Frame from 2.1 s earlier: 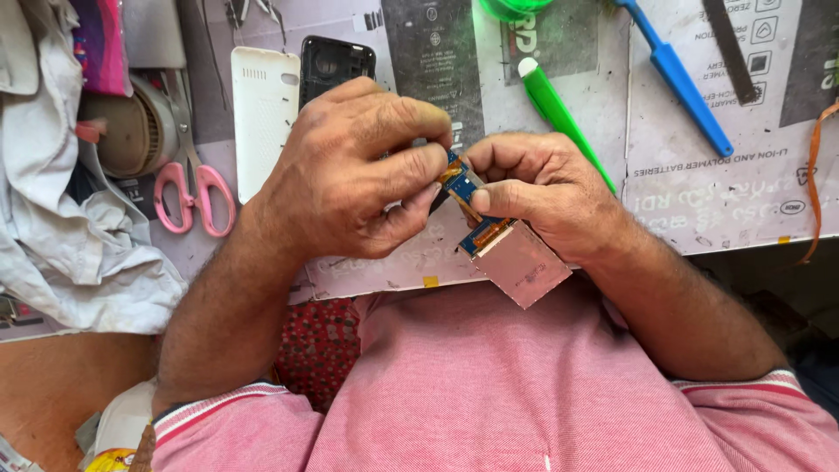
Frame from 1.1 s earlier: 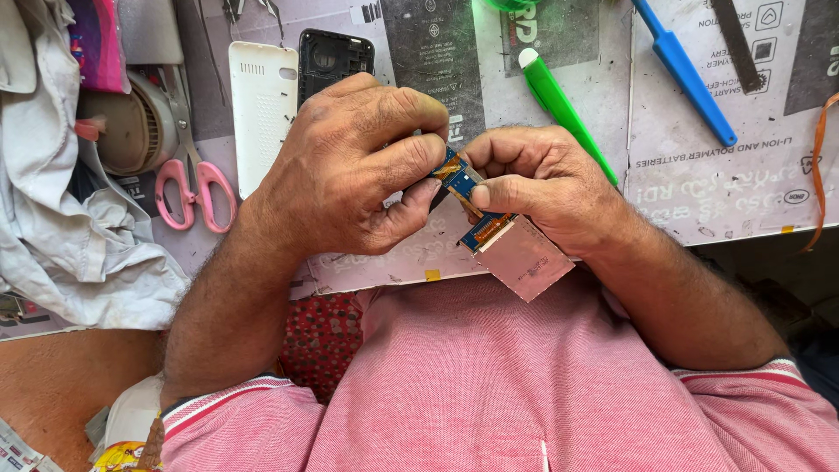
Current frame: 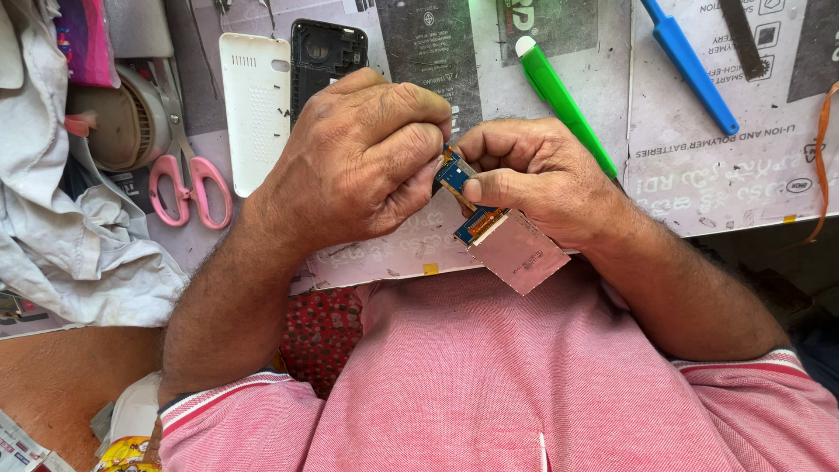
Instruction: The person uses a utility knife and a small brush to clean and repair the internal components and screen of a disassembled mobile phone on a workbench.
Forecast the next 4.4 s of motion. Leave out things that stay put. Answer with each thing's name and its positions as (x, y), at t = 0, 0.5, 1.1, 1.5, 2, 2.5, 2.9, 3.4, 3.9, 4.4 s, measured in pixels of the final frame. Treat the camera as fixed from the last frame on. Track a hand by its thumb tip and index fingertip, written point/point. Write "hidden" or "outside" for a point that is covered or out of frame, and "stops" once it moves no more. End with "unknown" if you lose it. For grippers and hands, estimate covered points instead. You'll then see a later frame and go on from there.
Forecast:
blue phone circuit board with screen: (482, 224) (481, 223) (482, 227) (482, 227) (485, 226) (490, 224) (485, 224) (487, 216) (460, 194) (453, 189)
small strip of yellow tape: (447, 156) (445, 156) (440, 161) (439, 159) (414, 69) (394, 35) (419, 109) (448, 198) hidden hidden
left hand: (431, 162)/(428, 147) (433, 153)/(426, 142) (429, 157)/(424, 143) (429, 152)/(414, 146) (407, 77)/(386, 72) (384, 44)/(379, 34) (368, 30)/outside (411, 193)/(401, 88) (436, 142)/(487, 104) (450, 146)/(492, 98)
right hand: (468, 186)/(447, 176) (467, 187)/(449, 177) (466, 191)/(448, 182) (466, 192)/(448, 182) (465, 196)/(448, 187) (471, 192)/(450, 182) (471, 189)/(450, 177) (498, 176)/(472, 139) (481, 176)/(474, 147) (590, 138)/(626, 107)

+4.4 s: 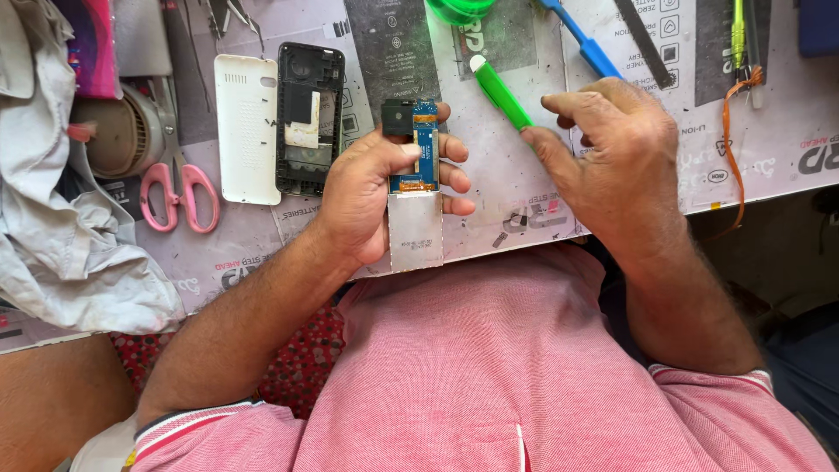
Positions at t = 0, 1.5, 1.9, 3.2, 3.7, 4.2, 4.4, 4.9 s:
blue phone circuit board with screen: (416, 184) (395, 175) (420, 190) (409, 178) (415, 175) (426, 181) (419, 181) (418, 186)
green spray bottle: (460, 9) (601, 55) (556, 231) (572, 158) (511, 65) outside hidden hidden
blue toothbrush: (590, 50) (590, 50) (590, 50) (590, 50) (611, 41) (631, 34) (638, 31) (504, 177)
left hand: (412, 143)/(444, 108) (381, 137)/(428, 88) (413, 158)/(469, 91) (387, 120)/(446, 84) (413, 133)/(446, 91) (446, 162)/(466, 95) (417, 149)/(460, 96) (383, 100)/(451, 93)
right hand: (523, 134)/(546, 106) (537, 130)/outside (578, 245)/(530, 63) (524, 150)/(597, 33) unknown

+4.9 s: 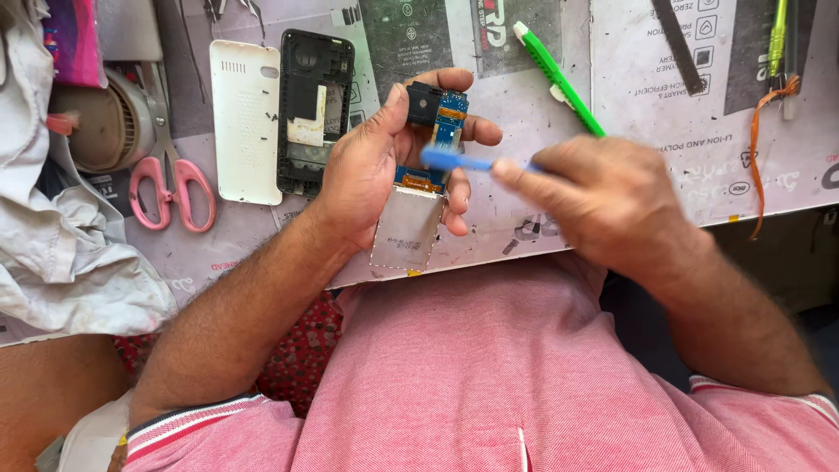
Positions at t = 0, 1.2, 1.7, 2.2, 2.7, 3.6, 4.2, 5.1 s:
blue toothbrush: (511, 167) (520, 152) (547, 132) (531, 138) (523, 157) (536, 151) (562, 135) (530, 150)
left hand: (386, 82)/(462, 74) (428, 178)/(473, 86) (429, 183)/(479, 89) (428, 184)/(477, 94) (429, 183)/(477, 94) (427, 185)/(477, 100) (430, 185)/(478, 95) (430, 188)/(480, 103)
right hand: (542, 169)/(507, 151) (553, 163)/(517, 139) (554, 153)/(529, 132) (556, 158)/(525, 136) (545, 167)/(517, 146) (550, 175)/(525, 150) (564, 167)/(566, 136) (542, 174)/(519, 150)

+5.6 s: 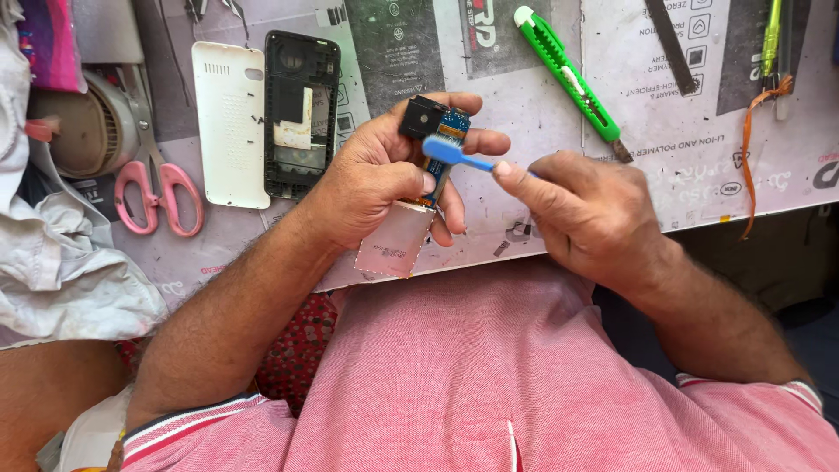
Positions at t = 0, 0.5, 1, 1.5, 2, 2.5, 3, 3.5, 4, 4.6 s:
blue phone circuit board with screen: (417, 194) (416, 194) (405, 194) (404, 198) (408, 193) (412, 189) (406, 184) (410, 177) (412, 163) (413, 165)
blue toothbrush: (509, 172) (518, 154) (512, 169) (502, 176) (511, 160) (515, 154) (522, 157) (563, 129) (577, 111) (586, 106)
left hand: (421, 187)/(471, 95) (420, 191)/(471, 100) (361, 97)/(464, 93) (350, 99)/(465, 95) (357, 98)/(467, 97) (365, 101)/(467, 95) (356, 93)/(463, 89) (345, 74)/(465, 81) (345, 58)/(461, 76) (354, 64)/(467, 83)
right hand: (536, 176)/(508, 152) (534, 177)/(508, 153) (530, 188)/(509, 171) (533, 180)/(506, 157) (532, 184)/(505, 161) (539, 179)/(514, 154) (537, 176)/(510, 149) (565, 145)/(581, 126) (572, 131)/(590, 111) (572, 122)/(608, 98)

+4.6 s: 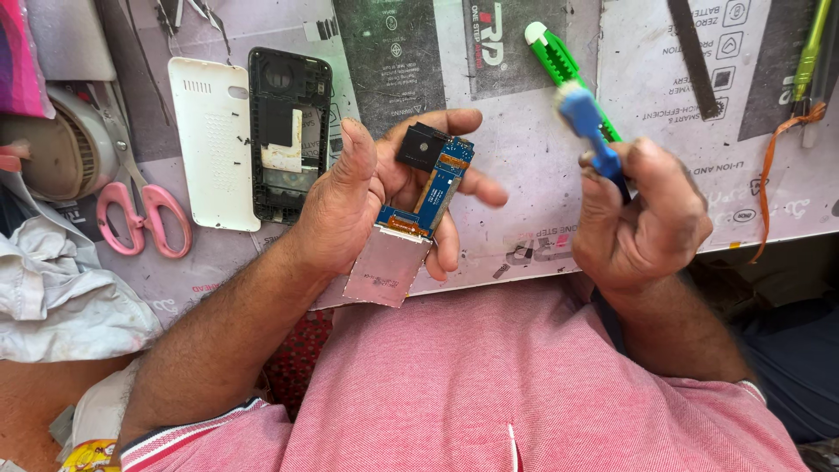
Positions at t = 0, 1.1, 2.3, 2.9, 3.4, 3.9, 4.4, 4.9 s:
blue phone circuit board with screen: (408, 220) (368, 223) (369, 215) (393, 213) (394, 216) (399, 214) (412, 208) (415, 205)
blue toothbrush: (604, 157) (501, 209) (562, 109) (518, 159) (513, 159) (521, 158) (535, 168) (524, 162)
green utility knife: (572, 83) (531, 157) (473, 218) stops
left hand: (339, 123)/(471, 116) (269, 127)/(440, 122) (289, 126)/(428, 117) (397, 206)/(453, 116) (401, 207)/(458, 120) (407, 205)/(462, 120) (421, 198)/(481, 111) (423, 198)/(486, 111)
right hand: (588, 171)/(631, 153) (558, 205)/(557, 156) (572, 145)/(597, 116) (535, 166)/(507, 152) (536, 157)/(512, 146) (543, 159)/(518, 148) (558, 172)/(535, 159) (553, 174)/(532, 158)

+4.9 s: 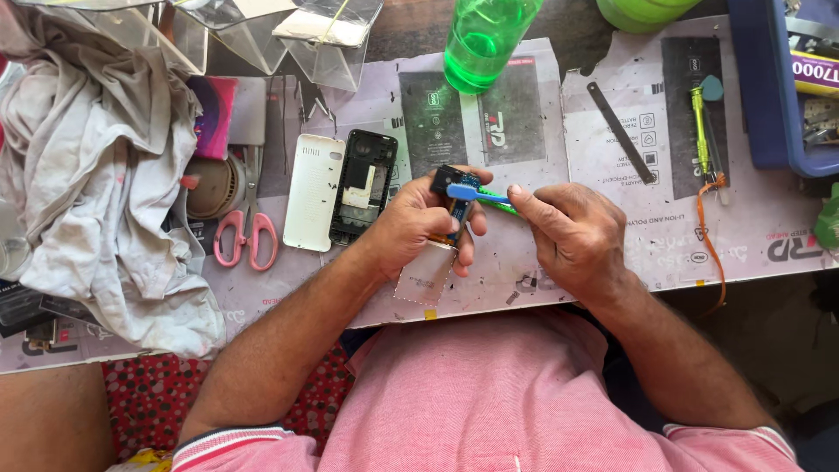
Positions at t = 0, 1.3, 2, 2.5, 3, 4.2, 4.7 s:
blue phone circuit board with screen: (443, 236) (438, 234) (429, 234) stops
left hand: (449, 229)/(487, 178) (447, 224)/(484, 172) (436, 224)/(471, 171) stops
right hand: (531, 210)/(517, 193) (529, 195)/(519, 181) (513, 197)/(504, 182) (510, 199)/(502, 184) (513, 196)/(504, 181) stops

